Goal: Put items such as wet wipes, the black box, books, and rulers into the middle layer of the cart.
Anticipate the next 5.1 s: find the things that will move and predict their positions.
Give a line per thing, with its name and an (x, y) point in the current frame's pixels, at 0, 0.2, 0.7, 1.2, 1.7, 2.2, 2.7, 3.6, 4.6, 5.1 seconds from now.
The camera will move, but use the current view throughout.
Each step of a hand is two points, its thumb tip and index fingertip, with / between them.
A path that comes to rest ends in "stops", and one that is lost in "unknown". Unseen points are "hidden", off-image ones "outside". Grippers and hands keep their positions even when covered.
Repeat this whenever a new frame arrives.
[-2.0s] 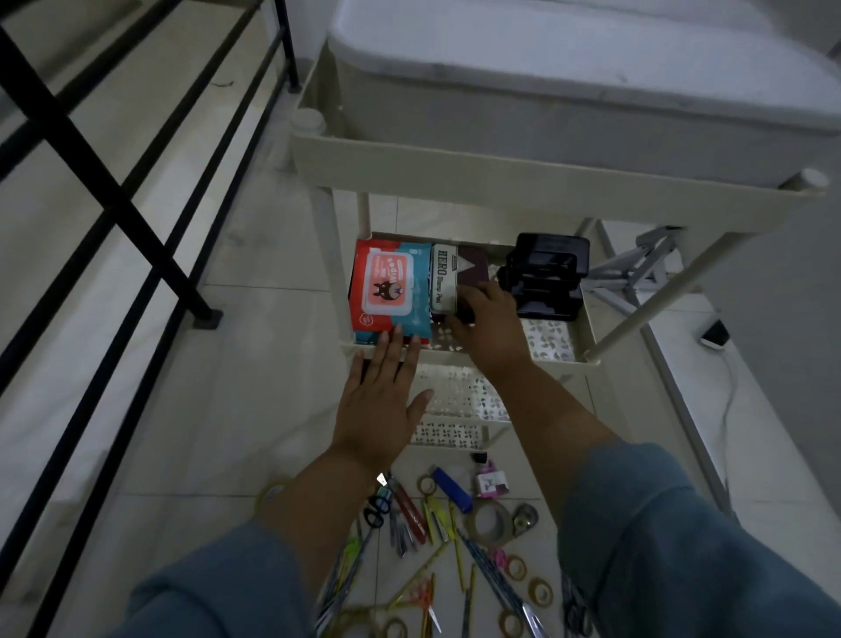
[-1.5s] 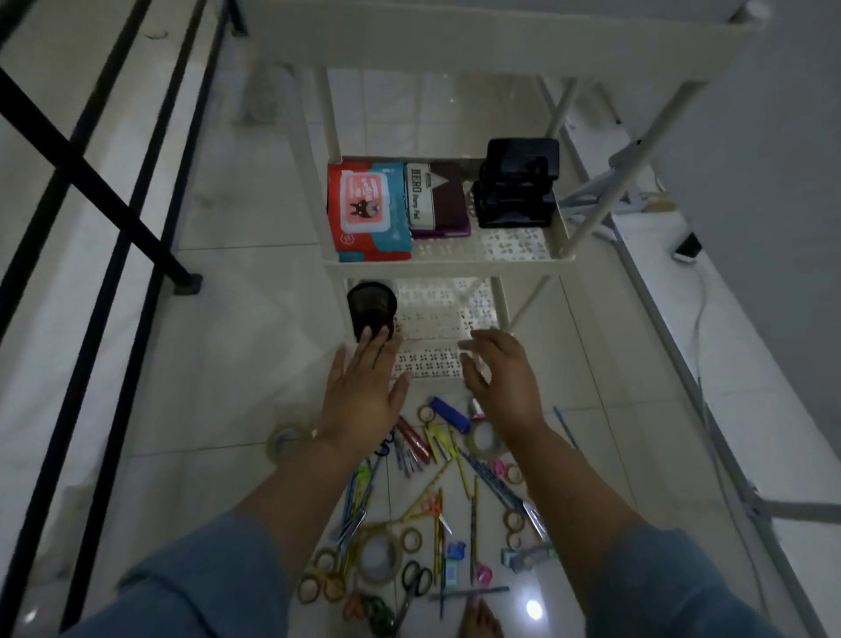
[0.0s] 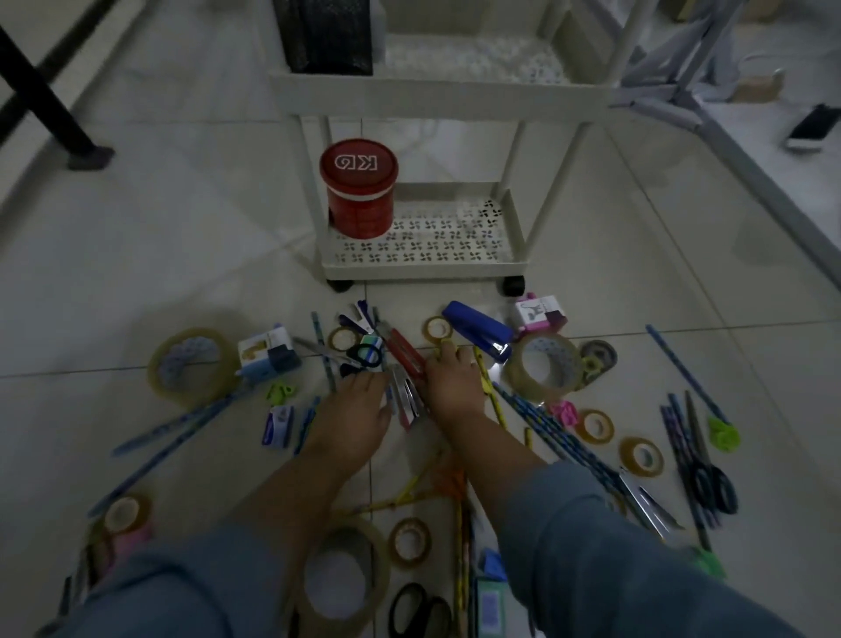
red utility knife: (405, 353) (405, 353) (422, 375) (527, 441) (562, 450) (544, 389) (509, 373) hidden outside outside
clear and green utility knife: (703, 562) (703, 562) (703, 562) (703, 562) (761, 572) (615, 389) (576, 338) hidden outside outside
left hand: (391, 395)/(390, 367) (390, 386)/(385, 360) (428, 356)/(435, 371) (540, 413)/(543, 409) (568, 430)/(583, 425) (553, 368)/(569, 377) (553, 339)/(562, 337) unknown
right hand: (429, 378)/(434, 372) (438, 376)/(441, 364) (436, 387)/(436, 395) (678, 532)/(702, 532) (678, 533)/(722, 534) (580, 368)/(600, 347) (560, 299)/(568, 274) unknown

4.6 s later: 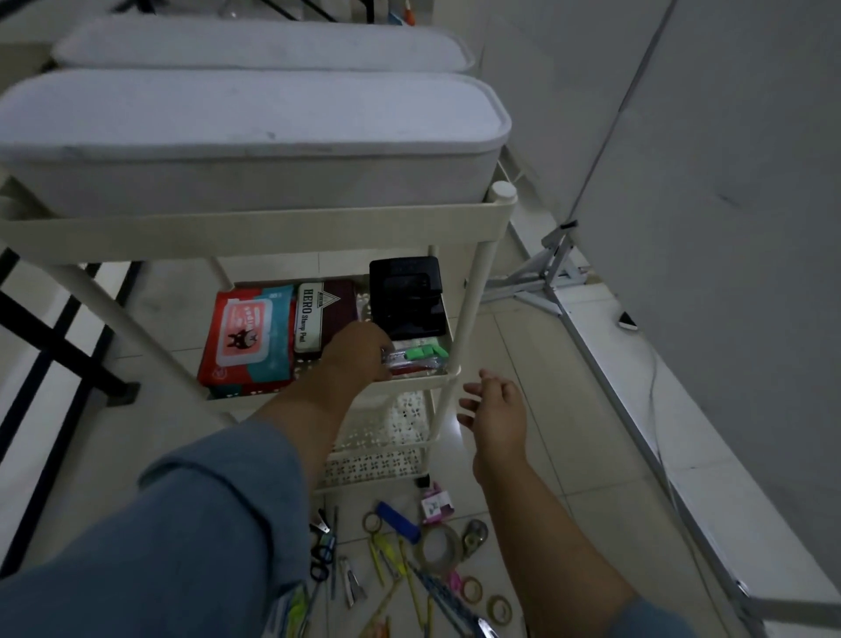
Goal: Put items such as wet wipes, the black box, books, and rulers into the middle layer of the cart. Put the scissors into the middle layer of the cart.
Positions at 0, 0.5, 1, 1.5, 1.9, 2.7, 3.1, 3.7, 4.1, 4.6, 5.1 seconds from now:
black and blue scissors: (321, 559) (321, 559) (321, 559) (321, 559) (321, 559) (321, 559) (314, 561) (354, 565) (405, 592) (388, 603) (367, 601)
black and blue scissors: (540, 616) (540, 616) (540, 616) (540, 616) (540, 616) (540, 616) (540, 616) (541, 614) (527, 611) (476, 601) (380, 593)
left hand: (394, 373)/(391, 341) (387, 357)/(395, 327) (405, 351)/(402, 354) (385, 412)/(384, 383) (279, 623)/(294, 598) outside (321, 576)/(313, 555) (363, 570)/(362, 560) (402, 592)/(398, 575) (391, 596)/(393, 599) (365, 587)/(380, 592)
right hand: (488, 376)/(478, 372) (486, 374)/(477, 370) (473, 372)/(462, 360) (450, 408)/(449, 389) (372, 596)/(355, 590) outside (392, 603)/(392, 593) (509, 622)/(518, 610) outside/(527, 609) (450, 611)/(469, 595) (362, 621)/(368, 600)

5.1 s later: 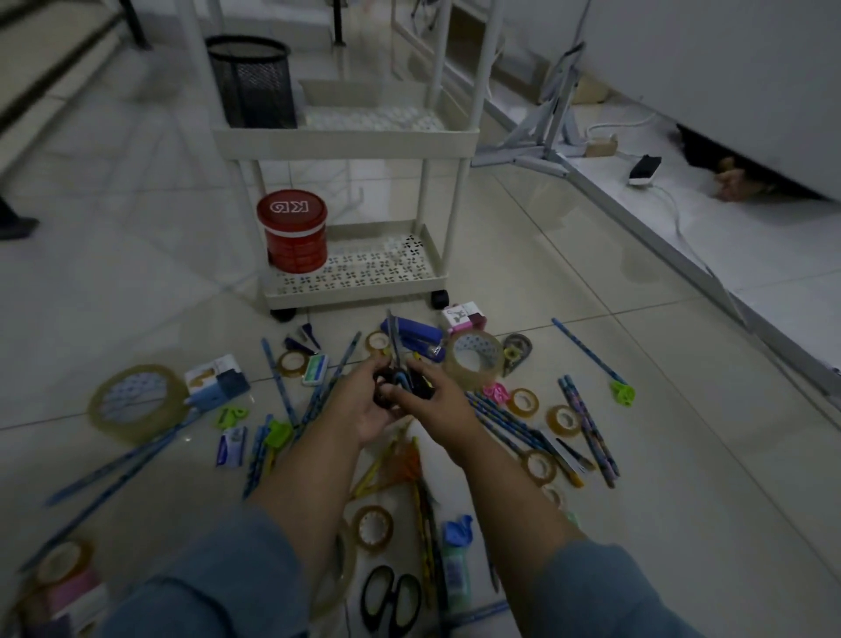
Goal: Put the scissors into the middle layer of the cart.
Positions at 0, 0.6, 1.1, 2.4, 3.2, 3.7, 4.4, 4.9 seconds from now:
black and blue scissors: (389, 380) (347, 398) (340, 403) outside outside outside outside outside
black and blue scissors: (406, 371) (361, 400) (356, 406) outside outside outside outside outside
small orange scissors: (411, 464) (413, 437) (396, 418) outside outside outside stops
left hand: (384, 354)/(408, 362) (356, 381)/(360, 386) (328, 367)/(346, 375) outside outside outside outside outside
right hand: (388, 382)/(392, 362) (393, 459)/(405, 434) (394, 394)/(398, 391) outside outside outside outside outside

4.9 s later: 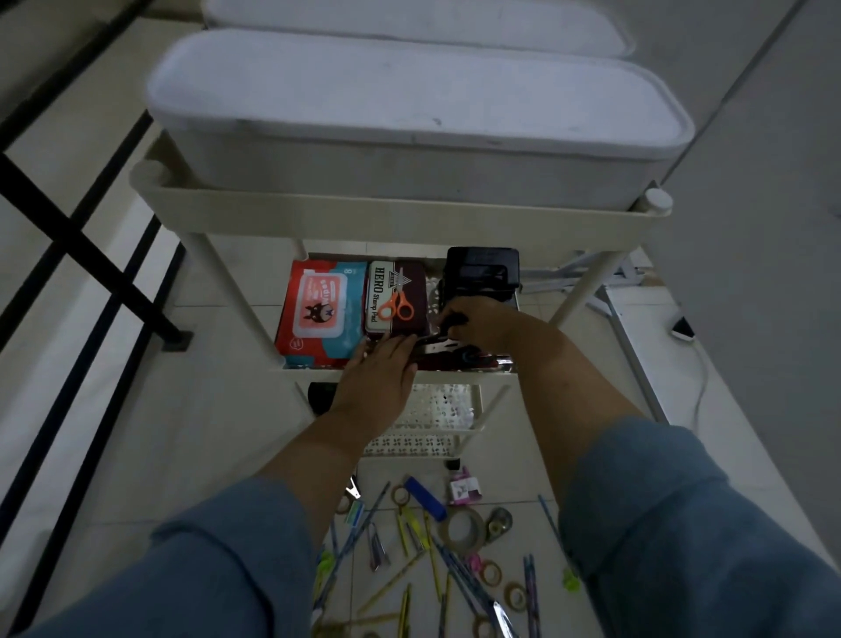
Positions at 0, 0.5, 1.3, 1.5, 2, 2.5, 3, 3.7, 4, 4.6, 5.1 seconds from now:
large black and green scissors: outside outside outside outside outside outside outside outside (447, 527) (464, 332) (455, 337)
left hand: (415, 364)/(414, 328) (431, 369)/(416, 343) (427, 384)/(417, 345) (392, 430)/(393, 384) outside/(265, 636) outside outside outside (316, 586)/(314, 520) (405, 414)/(383, 358) (408, 411)/(385, 357)
right hand: (448, 330)/(438, 323) (463, 346)/(477, 310) (456, 397)/(476, 347) (440, 433)/(461, 390) outside outside outside outside (446, 539)/(434, 536) (472, 339)/(479, 333) (477, 346)/(481, 324)

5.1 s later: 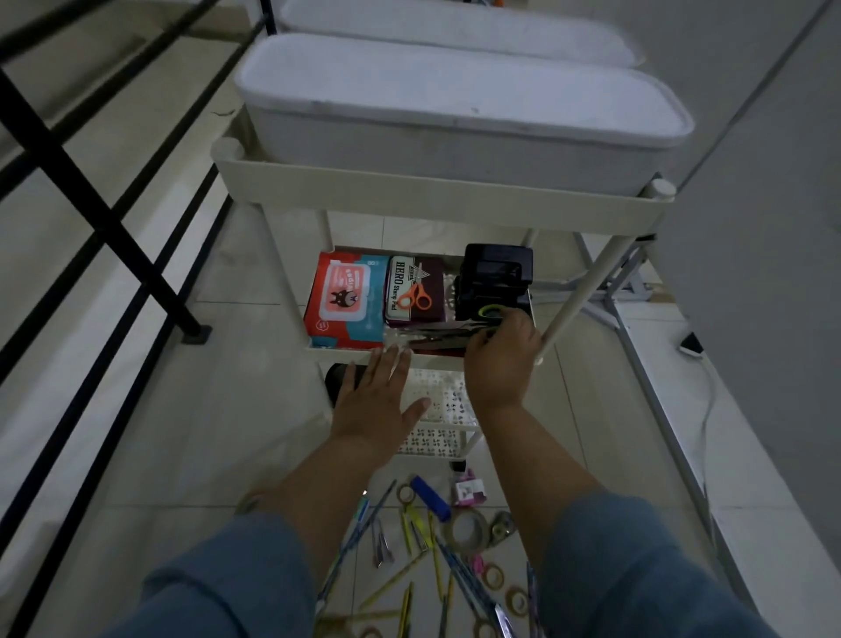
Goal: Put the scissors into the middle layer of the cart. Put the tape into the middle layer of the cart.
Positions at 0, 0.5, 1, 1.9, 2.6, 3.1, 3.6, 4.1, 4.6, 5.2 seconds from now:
large black and green scissors: (470, 326) (485, 337) stops
large yellowish packing tape roll: (251, 501) (251, 501) (251, 501) (251, 501) (251, 501) (261, 514) (260, 514) (340, 499) (374, 441) (404, 417)
large yellowish packing tape roll: outside outside outside outside outside outside (344, 612) (404, 472) (443, 392) (450, 401)
left hand: (425, 391)/(405, 341) (418, 394)/(404, 344) (362, 484)/(353, 430) outside/(278, 613) (303, 547)/(291, 531) (267, 535)/(266, 517) (259, 531)/(254, 513) (331, 532)/(339, 503) (372, 478)/(378, 454) (403, 451)/(406, 425)
right hand: (491, 334)/(496, 315) (460, 351)/(473, 320) (410, 471)/(428, 436) (348, 634)/(354, 604) (349, 542)/(349, 523) (321, 623)/(321, 609) (349, 584)/(348, 576) (427, 472)/(430, 473) (468, 402)/(470, 393) (435, 423)/(440, 417)

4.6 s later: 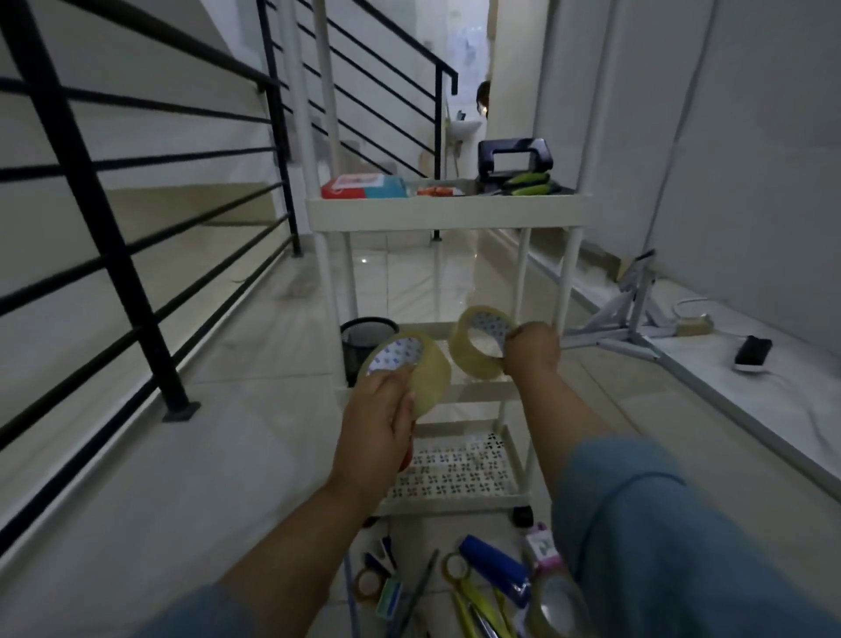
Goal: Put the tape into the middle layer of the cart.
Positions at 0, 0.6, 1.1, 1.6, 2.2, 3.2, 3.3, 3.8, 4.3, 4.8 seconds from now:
large yellowish packing tape roll: (405, 371) (440, 356) (438, 348) (441, 348) (434, 341) stops
large clear packing tape roll: (559, 608) (559, 608) (559, 608) (559, 608) (559, 608) (558, 607) (560, 609) (540, 508) (478, 323) (463, 316)
left hand: (409, 390)/(412, 367) (446, 370)/(445, 351) (447, 360)/(445, 344) (446, 352)/(448, 355) (467, 356)/(444, 341) (464, 561)/(445, 515) (468, 567)/(450, 520) (479, 492)/(457, 441) (449, 402)/(437, 366) (453, 396)/(439, 371)
right hand: (517, 341)/(517, 339) (481, 372)/(484, 385) (482, 356)/(498, 339) (496, 400)/(513, 362) (493, 407)/(508, 368) (545, 604)/(546, 598) (548, 629)/(556, 634) (545, 538)/(536, 513) (480, 333)/(472, 311) (460, 316)/(465, 306)

